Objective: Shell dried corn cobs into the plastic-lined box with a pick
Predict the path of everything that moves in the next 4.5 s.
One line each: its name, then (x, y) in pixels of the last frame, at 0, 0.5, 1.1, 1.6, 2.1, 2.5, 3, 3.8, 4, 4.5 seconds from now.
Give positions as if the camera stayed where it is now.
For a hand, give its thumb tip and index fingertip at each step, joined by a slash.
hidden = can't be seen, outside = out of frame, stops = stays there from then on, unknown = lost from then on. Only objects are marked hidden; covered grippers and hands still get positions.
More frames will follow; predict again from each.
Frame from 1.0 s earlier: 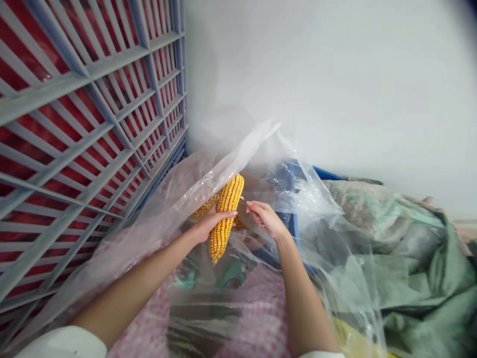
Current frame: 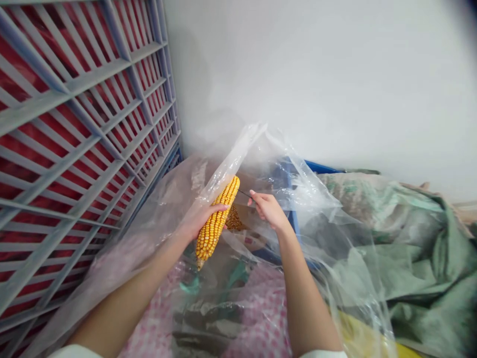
dried yellow corn cob: (218, 219) (220, 220) (218, 220) (221, 223) (217, 226) (219, 229) (222, 218) (220, 227) (218, 227) (221, 223)
thin metal pick with green handle: (248, 196) (249, 201) (255, 196) (247, 206) (240, 206) (248, 199) (250, 206) (242, 204) (243, 205) (251, 195)
left hand: (228, 207)/(227, 208) (232, 213)/(229, 207) (231, 212)/(227, 205) (232, 222)/(222, 211) (229, 221)/(224, 212) (228, 217)/(229, 227) (231, 219)/(225, 205) (231, 216)/(229, 219) (226, 213)/(230, 222) (231, 213)/(229, 211)
right hand: (251, 191)/(250, 205) (250, 196)/(252, 210) (259, 192)/(256, 208) (251, 201)/(249, 216) (240, 205)/(244, 214) (250, 199)/(251, 212) (252, 202)/(253, 219) (244, 203)/(247, 215) (243, 202)/(245, 214) (255, 193)/(258, 209)

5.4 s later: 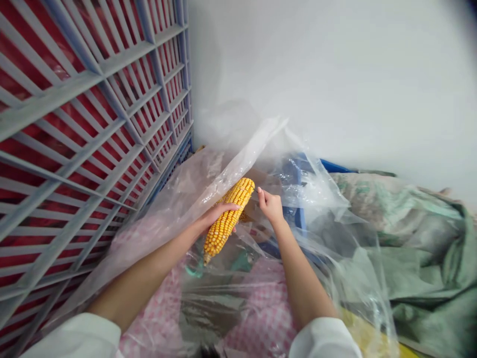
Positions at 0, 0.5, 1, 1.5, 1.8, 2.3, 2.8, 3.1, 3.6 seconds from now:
dried yellow corn cob: (229, 218) (232, 212) (234, 213) (231, 217) (231, 215) (232, 215) (227, 213) (234, 215) (240, 214)
thin metal pick with green handle: (258, 193) (264, 186) (267, 189) (261, 190) (261, 186) (264, 189) (259, 188) (268, 189) (285, 179)
left hand: (240, 207)/(241, 213) (241, 205)/(240, 203) (244, 208)/(242, 203) (239, 206)/(241, 216) (237, 201)/(241, 210) (241, 203)/(242, 212) (232, 194)/(240, 206) (239, 205)/(246, 215) (246, 211)/(245, 208)
right hand: (258, 191)/(257, 202) (268, 184)/(271, 201) (270, 187)/(274, 204) (262, 188)/(260, 201) (263, 185)/(267, 200) (265, 186)/(267, 201) (261, 186)/(261, 201) (270, 187)/(273, 203) (281, 177)/(277, 181)

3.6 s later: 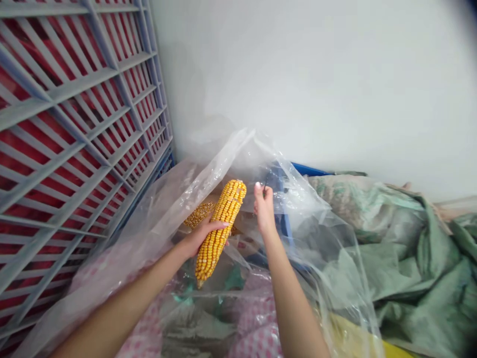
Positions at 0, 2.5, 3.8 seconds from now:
dried yellow corn cob: (221, 230) (223, 241) (221, 242)
left hand: (227, 226)/(227, 222) (231, 225)/(236, 237) (233, 228)/(234, 237)

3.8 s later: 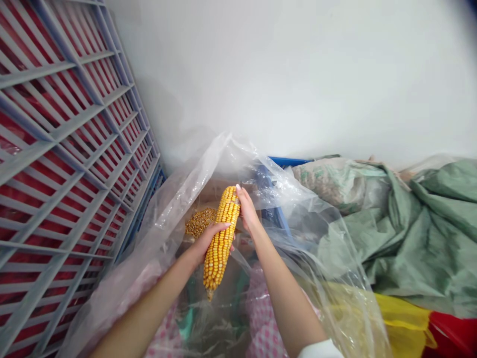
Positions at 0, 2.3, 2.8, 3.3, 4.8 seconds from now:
thin metal pick with green handle: (241, 187) (223, 213) (225, 215) (228, 219) (230, 210)
right hand: (239, 187)/(232, 192) (225, 216)/(230, 220) (228, 216)/(231, 225) (229, 220)/(232, 229) (233, 208)/(235, 220)

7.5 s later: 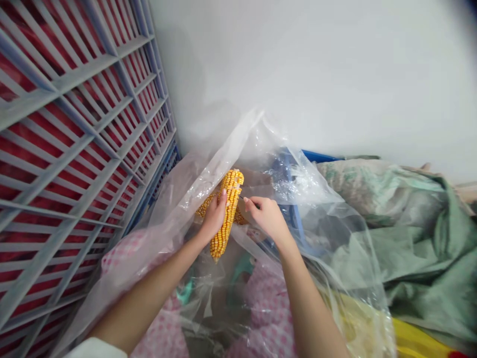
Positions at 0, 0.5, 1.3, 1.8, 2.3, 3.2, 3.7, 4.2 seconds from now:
dried yellow corn cob: (226, 216) (227, 213) (227, 214) (228, 221) (227, 226) (228, 222) (225, 220) (226, 217)
right hand: (247, 199)/(248, 213) (250, 201)/(253, 214) (250, 204)/(253, 215) (250, 197)/(250, 203) (239, 200)/(240, 203) (251, 198)/(248, 206) (256, 192)/(257, 208) (248, 196)/(253, 211)

